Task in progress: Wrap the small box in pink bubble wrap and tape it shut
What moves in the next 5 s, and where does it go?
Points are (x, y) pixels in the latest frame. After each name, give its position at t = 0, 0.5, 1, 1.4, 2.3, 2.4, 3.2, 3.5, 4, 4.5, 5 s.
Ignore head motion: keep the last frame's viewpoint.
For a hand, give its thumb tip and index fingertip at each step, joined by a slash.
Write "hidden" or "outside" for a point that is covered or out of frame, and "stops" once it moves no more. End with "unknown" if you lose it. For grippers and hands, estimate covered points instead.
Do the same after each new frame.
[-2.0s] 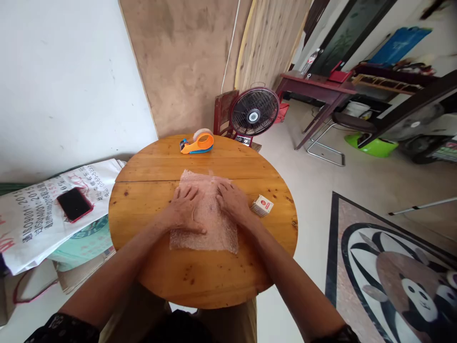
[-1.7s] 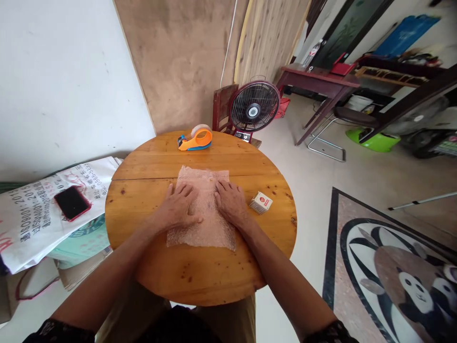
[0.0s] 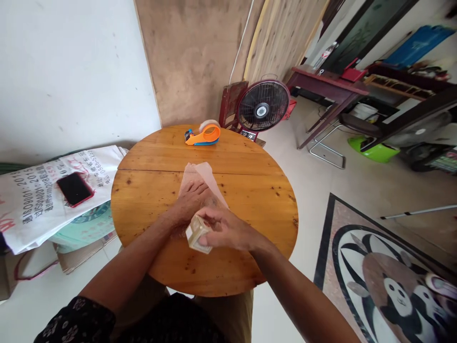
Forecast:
small white box with red logo: (199, 234) (218, 199) (209, 200) (211, 200) (209, 199) (211, 200) (211, 200) (211, 200) (212, 209) (210, 208) (206, 209)
pink bubble wrap sheet: (201, 195) (201, 195) (201, 195) (201, 195) (201, 195) (201, 195) (216, 188) (215, 185) (215, 194) (212, 193) (209, 192)
left hand: (209, 210)/(213, 192) (207, 215)/(207, 185) (203, 220)/(206, 183) (203, 221)/(207, 183) (194, 236)/(202, 206) (194, 249)/(205, 224) (206, 193)/(206, 194) (207, 194)/(208, 198) (207, 199)/(207, 202) (199, 198)/(193, 191) (194, 202)/(184, 204)
right hand: (201, 243)/(197, 229) (215, 201)/(214, 196) (210, 210)/(201, 189) (214, 207)/(207, 196) (212, 205)/(207, 188) (216, 192)/(210, 178) (223, 198)/(219, 182) (219, 193)/(218, 195) (220, 196)/(218, 196) (214, 207)/(214, 206) (213, 206)/(209, 205)

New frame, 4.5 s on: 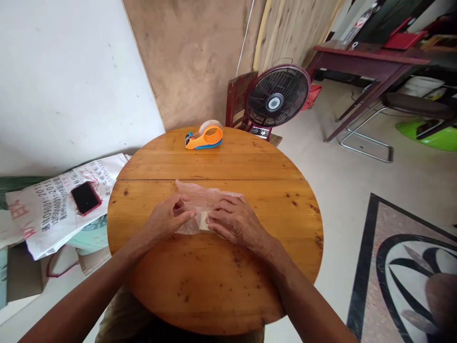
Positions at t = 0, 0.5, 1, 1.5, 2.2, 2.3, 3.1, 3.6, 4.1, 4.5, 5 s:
small white box with red logo: (208, 221) (205, 222) (202, 222) (216, 220) (221, 222) (221, 223) hidden hidden hidden hidden hidden
pink bubble wrap sheet: (204, 208) (200, 205) (206, 202) (218, 206) (219, 209) (219, 208) (211, 203) (214, 203) (214, 206) (216, 210) (216, 215)
left hand: (193, 211)/(189, 202) (186, 216)/(179, 217) (204, 211)/(196, 214) (207, 223)/(210, 225) (209, 220)/(214, 225) (210, 221)/(215, 225) (205, 222)/(213, 217) (214, 222)/(204, 223) (207, 224)/(205, 223) (208, 225)/(204, 226) (209, 223)/(210, 220)
right hand: (209, 222)/(211, 221) (209, 220)/(205, 219) (209, 222)/(205, 218) (226, 223)/(220, 200) (231, 217)/(230, 213) (229, 216)/(230, 217) (212, 208)/(212, 210) (219, 221)/(214, 204) (222, 207)/(213, 196) (236, 199)/(225, 200) (216, 195)/(214, 193)

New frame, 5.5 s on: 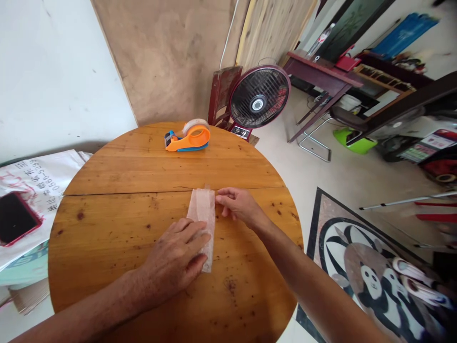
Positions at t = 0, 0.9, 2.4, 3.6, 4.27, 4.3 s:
small white box with red logo: hidden hidden (196, 261) (198, 228) (196, 233) (196, 233)
pink bubble wrap sheet: (202, 225) (202, 224) (196, 263) (198, 227) (196, 231) (195, 231)
left hand: (200, 250)/(211, 240) (200, 249)/(211, 237) (180, 264)/(193, 253) (195, 229)/(197, 214) (193, 226)/(192, 204) (193, 226)/(192, 204)
right hand: (217, 198)/(217, 196) (203, 198)/(212, 200) (207, 271)/(195, 270) (196, 236)/(195, 217) (195, 231)/(194, 217) (196, 231)/(194, 216)

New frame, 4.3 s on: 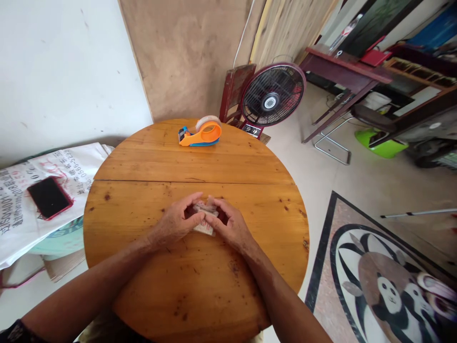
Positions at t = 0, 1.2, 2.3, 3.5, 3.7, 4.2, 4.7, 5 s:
left hand: (203, 213)/(202, 194) (202, 208)/(206, 197) (203, 210)/(204, 197) (199, 213)/(198, 206) (201, 217)/(201, 208) (200, 222)/(204, 212) (201, 222)/(204, 211) (202, 220)/(201, 218)
right hand: (205, 217)/(204, 205) (210, 213)/(203, 211) (209, 225)/(203, 218) (225, 208)/(223, 199) (223, 198)/(218, 190) (214, 196)/(210, 199) (214, 196)/(210, 199) (212, 209)/(210, 217)

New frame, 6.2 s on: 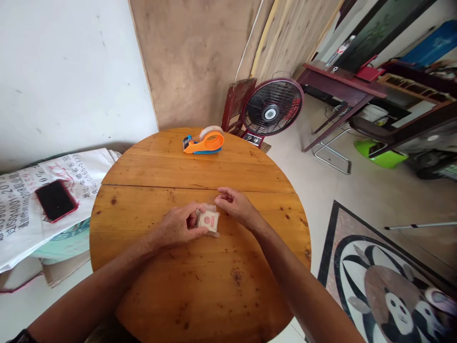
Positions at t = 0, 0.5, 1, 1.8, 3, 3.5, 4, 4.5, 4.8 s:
small white box with red logo: (208, 221) (210, 221) (203, 217) (207, 222) (210, 218) (234, 211) stops
pink bubble wrap sheet: (208, 220) (209, 220) (203, 217) (207, 220) (208, 215) (230, 211) stops
left hand: (204, 227)/(204, 213) (203, 227)/(205, 213) (207, 224)/(205, 213) (204, 225)/(208, 211) (207, 230)/(208, 217) (180, 164)/(179, 151) (194, 140)/(188, 133) (197, 165)/(196, 153) (196, 168)/(198, 153)
right hand: (216, 200)/(214, 193) (212, 199)/(209, 195) (213, 223)/(202, 212) (224, 235)/(214, 222) (217, 225)/(210, 215) (240, 216)/(234, 201) (233, 173)/(230, 169) (233, 175)/(229, 171) (225, 168)/(220, 160)

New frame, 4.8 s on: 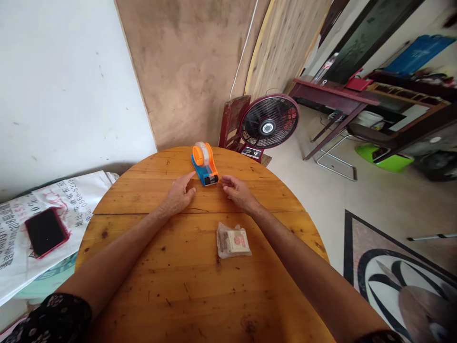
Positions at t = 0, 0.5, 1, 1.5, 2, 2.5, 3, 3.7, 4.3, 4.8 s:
left hand: (193, 189)/(195, 173) (195, 193)/(200, 176) (195, 194)/(201, 177) (194, 195)/(201, 177) (195, 195)/(202, 177) (195, 195)/(201, 177) (195, 194)/(201, 177) (194, 194)/(201, 177) (195, 191)/(201, 186) (202, 188)/(205, 185)
right hand: (224, 188)/(219, 179) (219, 186)/(217, 183) (216, 186)/(216, 183) (215, 187)/(215, 185) (213, 185)/(214, 185) (215, 185)/(216, 184) (214, 186)/(215, 184) (215, 186)/(215, 184) (219, 186)/(217, 183) (216, 182)/(210, 178)

